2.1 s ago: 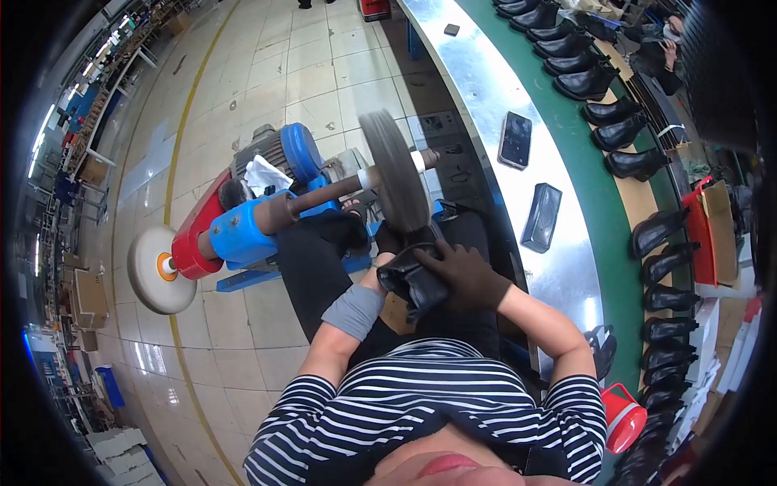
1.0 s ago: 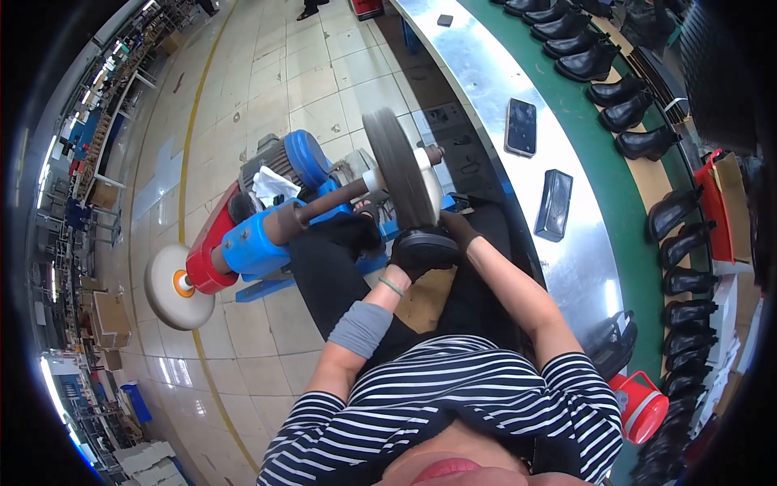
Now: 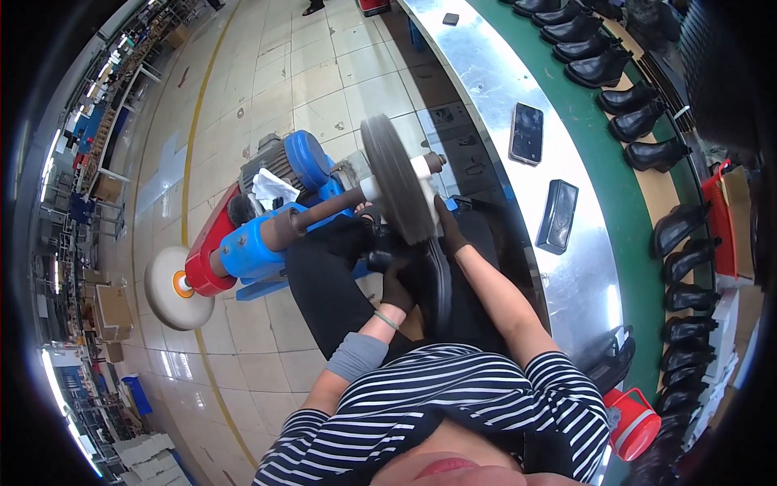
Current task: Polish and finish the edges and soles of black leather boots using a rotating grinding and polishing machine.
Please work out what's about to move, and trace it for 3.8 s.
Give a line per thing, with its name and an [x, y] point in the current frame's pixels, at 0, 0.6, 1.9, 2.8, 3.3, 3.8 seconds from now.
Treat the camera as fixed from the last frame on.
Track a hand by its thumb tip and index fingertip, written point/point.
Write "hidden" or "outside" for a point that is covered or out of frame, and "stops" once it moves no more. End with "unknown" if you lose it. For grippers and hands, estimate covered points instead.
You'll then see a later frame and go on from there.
black leather ankle boot: [427, 277] [455, 275] [442, 250] [433, 253] [434, 265] [490, 278]
left hand: [401, 261]/[412, 252] [436, 259]/[442, 251] [435, 229]/[438, 215] [411, 224]/[419, 207] [398, 241]/[409, 231] [432, 237]/[447, 231]
right hand: [438, 197]/[422, 199] [458, 219]/[449, 203] [471, 271]/[466, 241] [465, 255]/[467, 226] [465, 265]/[472, 239] [486, 294]/[516, 272]

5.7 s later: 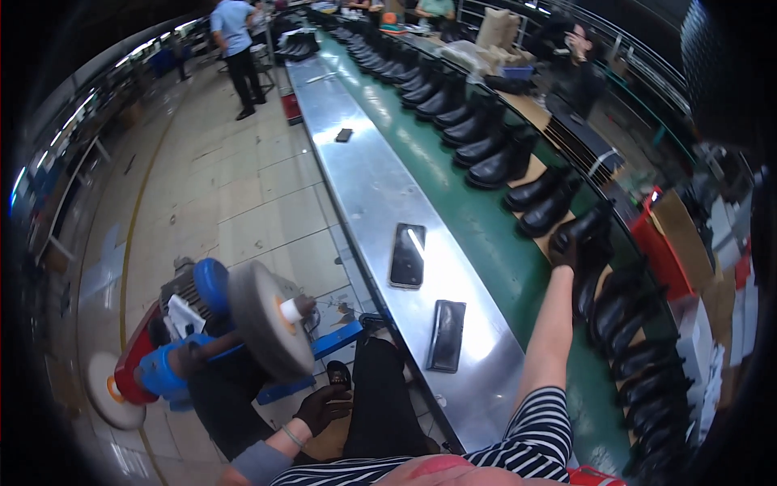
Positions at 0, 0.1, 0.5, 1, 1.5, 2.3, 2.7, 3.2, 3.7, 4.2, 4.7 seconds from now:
black leather ankle boot: [583, 233] [543, 222] [495, 270] [330, 390] [340, 392] [331, 393] [340, 397] [344, 392] [347, 388] [304, 394] [361, 393]
left hand: [325, 389]/[336, 389] [319, 389]/[330, 391] [324, 373]/[334, 371] [307, 356]/[304, 348] [304, 359]/[304, 349] [280, 353]/[302, 344] [297, 360]/[311, 355] [311, 356]/[322, 355] [280, 349]/[299, 338] [254, 359]/[259, 349] [317, 387]/[317, 380]
right hand: [542, 238]/[549, 232] [544, 239]/[540, 231] [557, 283]/[555, 261] [318, 338]/[304, 340] [347, 328]/[313, 336] [328, 326]/[304, 324] [313, 338]/[300, 347] [348, 439]/[343, 397] [358, 424]/[354, 406] [327, 426]/[290, 388] [397, 412]/[385, 382]

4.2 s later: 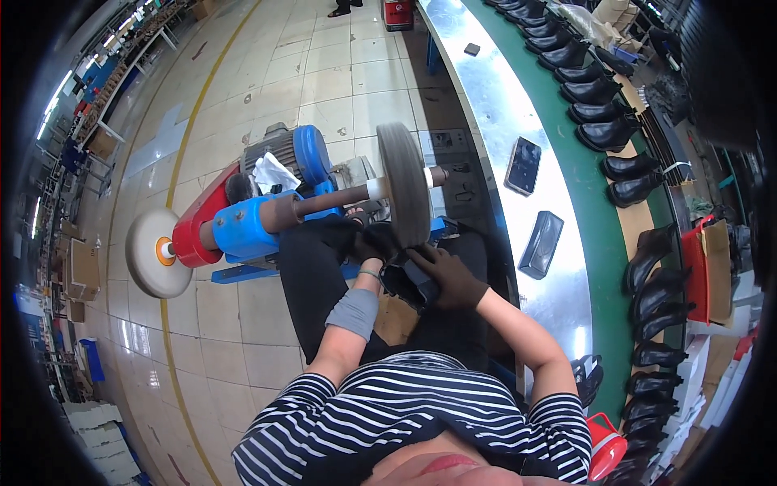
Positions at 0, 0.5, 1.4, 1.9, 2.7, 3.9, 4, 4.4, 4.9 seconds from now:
black leather ankle boot: [407, 270] [469, 279] [418, 262] [414, 292] [444, 284] [471, 259] [463, 258] [448, 266] [431, 258]
left hand: [355, 229]/[364, 220] [425, 265]/[425, 259] [417, 262]/[424, 253] [409, 259]/[414, 259] [401, 255]/[412, 249] [435, 263]/[446, 257] [433, 252]/[443, 248] [440, 255]/[450, 250] [418, 240]/[424, 229]
right hand: [431, 301]/[414, 252] [504, 302]/[505, 271] [428, 235]/[423, 231] [412, 254]/[405, 248] [434, 234]/[431, 219] [472, 273]/[502, 229] [460, 279]/[485, 234] [452, 302]/[466, 263] [453, 270]/[450, 247]

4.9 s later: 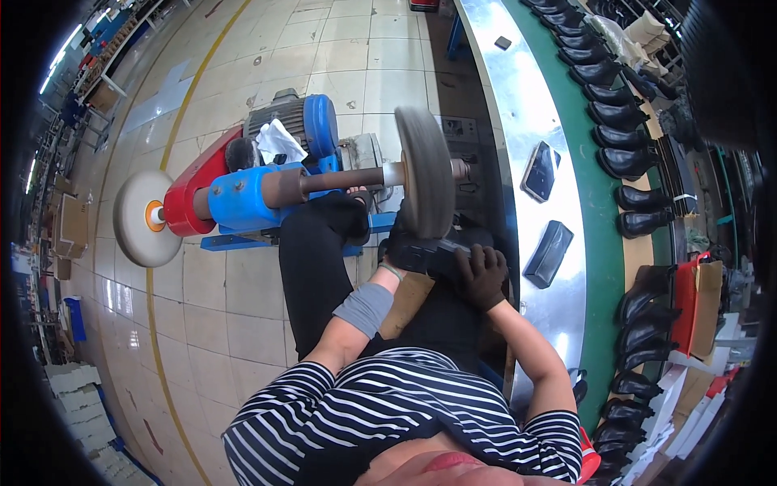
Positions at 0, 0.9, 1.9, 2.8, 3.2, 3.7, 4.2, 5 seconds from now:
black leather ankle boot: [435, 255] [437, 276] [544, 245] [645, 288] stops
black rectangular polishing wax block: [548, 253] [548, 253] [548, 253] [548, 253] [548, 253] [541, 259] [574, 288] [432, 246]
left hand: [423, 234]/[430, 223] [353, 244]/[366, 237] [412, 267]/[453, 224] [428, 278]/[436, 278] [447, 312]/[450, 307] [439, 309]/[438, 303] [442, 316]/[443, 307] [435, 282]/[438, 267]
right hand: [458, 272]/[459, 250] [471, 289]/[488, 266] [510, 308]/[555, 265] [592, 305]/[591, 295] [585, 311]/[589, 305] [542, 260]/[576, 260] [572, 280]/[595, 278] [420, 264]/[448, 237]

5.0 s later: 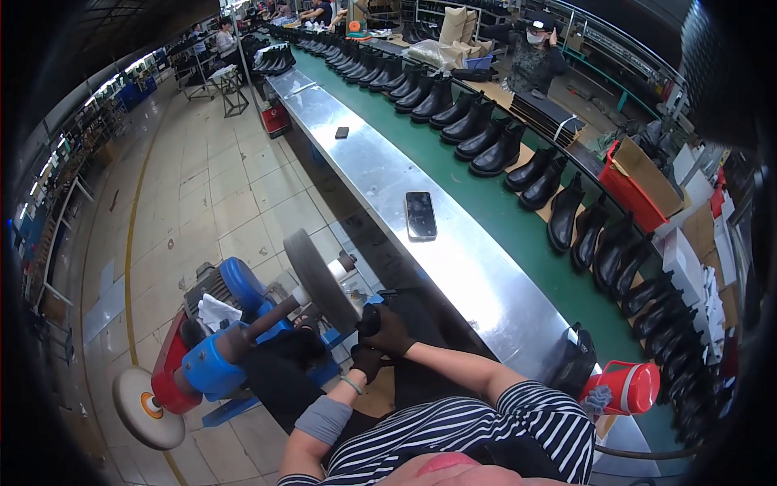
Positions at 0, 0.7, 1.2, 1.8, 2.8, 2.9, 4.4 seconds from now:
black leather ankle boot: [543, 185] [543, 185] [543, 185] [543, 185] [554, 185] [557, 184] [371, 352]
black rectangular polishing wax block: [369, 322] [364, 326] [363, 326] [363, 325] [493, 281] stops
left hand: [390, 346]/[387, 334] [384, 341]/[382, 332] [383, 342]/[379, 332] [381, 346]/[378, 337] [389, 346]/[388, 343] [389, 345]/[388, 342] [358, 338]/[374, 332]
right hand: [362, 339]/[371, 307] [359, 342]/[364, 312] [357, 343]/[364, 311] [358, 341]/[363, 312] [533, 209]/[528, 211] [537, 204]/[535, 203] [359, 293]/[342, 310]

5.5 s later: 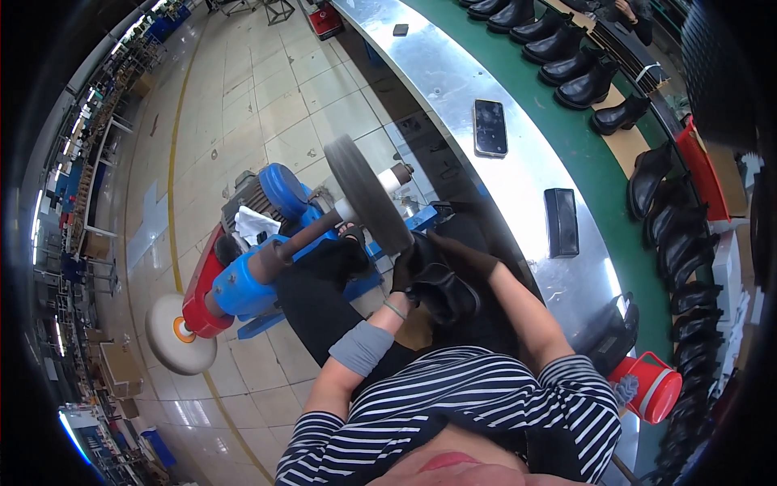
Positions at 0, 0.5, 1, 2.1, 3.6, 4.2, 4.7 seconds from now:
black leather ankle boot: [439, 282] [436, 253] [436, 280] [429, 308] [428, 275] [429, 245] [437, 248]
left hand: [408, 247]/[425, 244] [379, 231]/[400, 219] [431, 252]/[433, 240] [415, 273]/[434, 273] [427, 292]/[426, 278] [418, 254]/[429, 248] [411, 232]/[427, 224]
right hand: [441, 248]/[422, 243] [456, 254]/[444, 255] [477, 308]/[463, 257] [446, 276]/[452, 249] [429, 228]/[417, 223] [447, 251]/[444, 210] [467, 270]/[465, 235]

